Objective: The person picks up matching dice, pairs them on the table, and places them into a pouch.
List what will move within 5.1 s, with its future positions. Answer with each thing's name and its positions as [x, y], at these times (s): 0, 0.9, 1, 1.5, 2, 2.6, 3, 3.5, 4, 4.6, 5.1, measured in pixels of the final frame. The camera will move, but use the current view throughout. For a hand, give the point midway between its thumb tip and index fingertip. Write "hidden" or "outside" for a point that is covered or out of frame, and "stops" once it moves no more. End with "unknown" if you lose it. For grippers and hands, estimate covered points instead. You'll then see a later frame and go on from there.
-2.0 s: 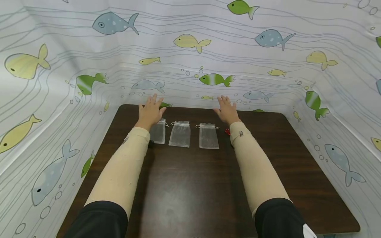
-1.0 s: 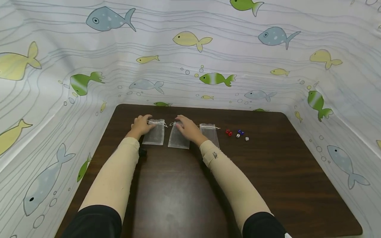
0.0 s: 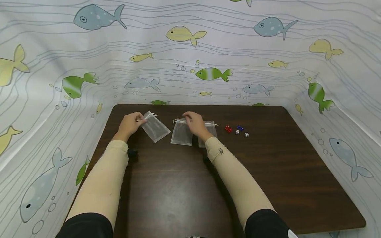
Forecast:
sheer white drawstring pouch: [155, 127] [153, 125] [153, 125] [155, 126] [155, 125] [154, 116] [154, 121] [152, 120] stops
red die: [229, 130] [224, 130] [223, 130] [221, 130] [223, 138] [223, 138] [223, 138] [222, 139] stops
left hand: [140, 121] [140, 116] [141, 116] [143, 115] [142, 115] [143, 116] [146, 127] stops
right hand: [180, 117] [221, 124] [221, 124] [218, 129] [219, 139] [218, 139] [218, 139] [218, 141] [225, 128] [228, 128] [225, 131]

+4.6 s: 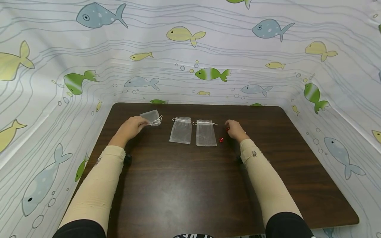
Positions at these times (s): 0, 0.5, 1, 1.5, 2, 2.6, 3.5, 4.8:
red die: [227, 128] [225, 130] [226, 133] [225, 134] [225, 135] [226, 135] [224, 137] [220, 137]
right hand: [226, 128] [223, 130] [223, 132] [222, 134] [222, 134] [222, 135] [220, 139] [216, 139]

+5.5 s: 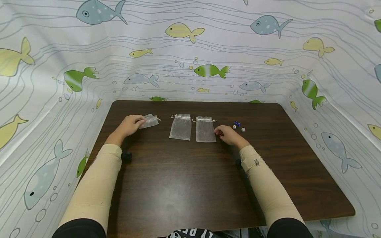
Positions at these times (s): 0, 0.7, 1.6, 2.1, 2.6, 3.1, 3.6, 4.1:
sheer white drawstring pouch: [149, 121] [151, 130] stops
red die: [220, 133] [220, 133] [220, 133] [220, 133] [219, 131] [217, 130] [213, 129] [211, 128]
right hand: [215, 135] [215, 135] [216, 135] [215, 135] [214, 133] [211, 131] [207, 130] [205, 129]

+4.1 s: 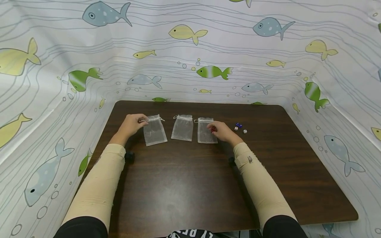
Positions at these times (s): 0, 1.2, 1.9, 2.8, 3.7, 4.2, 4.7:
red die: [213, 129] [207, 128] [206, 127] [201, 125] [197, 123] [195, 124] [193, 125]
right hand: [207, 130] [202, 129] [200, 129] [196, 126] [191, 125] [188, 126] [186, 126]

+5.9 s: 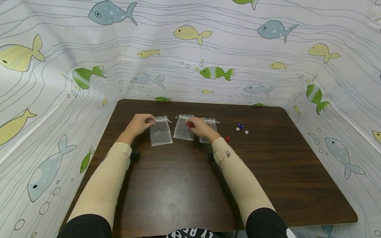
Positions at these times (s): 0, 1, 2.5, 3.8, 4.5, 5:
red die: [190, 125] [186, 124] [181, 123] [177, 124] [175, 123] [173, 121]
right hand: [184, 127] [180, 126] [175, 124] [171, 126] [168, 125] [166, 123]

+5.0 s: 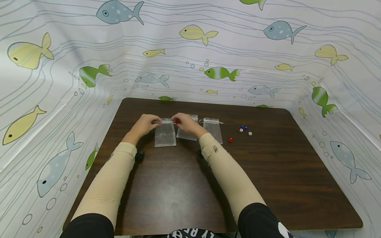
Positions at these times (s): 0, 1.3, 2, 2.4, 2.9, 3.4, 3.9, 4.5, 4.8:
red die: [177, 121] [173, 117] [171, 117] [169, 132] stops
right hand: [170, 123] [166, 118] [164, 117] [165, 117] [168, 117] [171, 118] [175, 120] [182, 121] [184, 122]

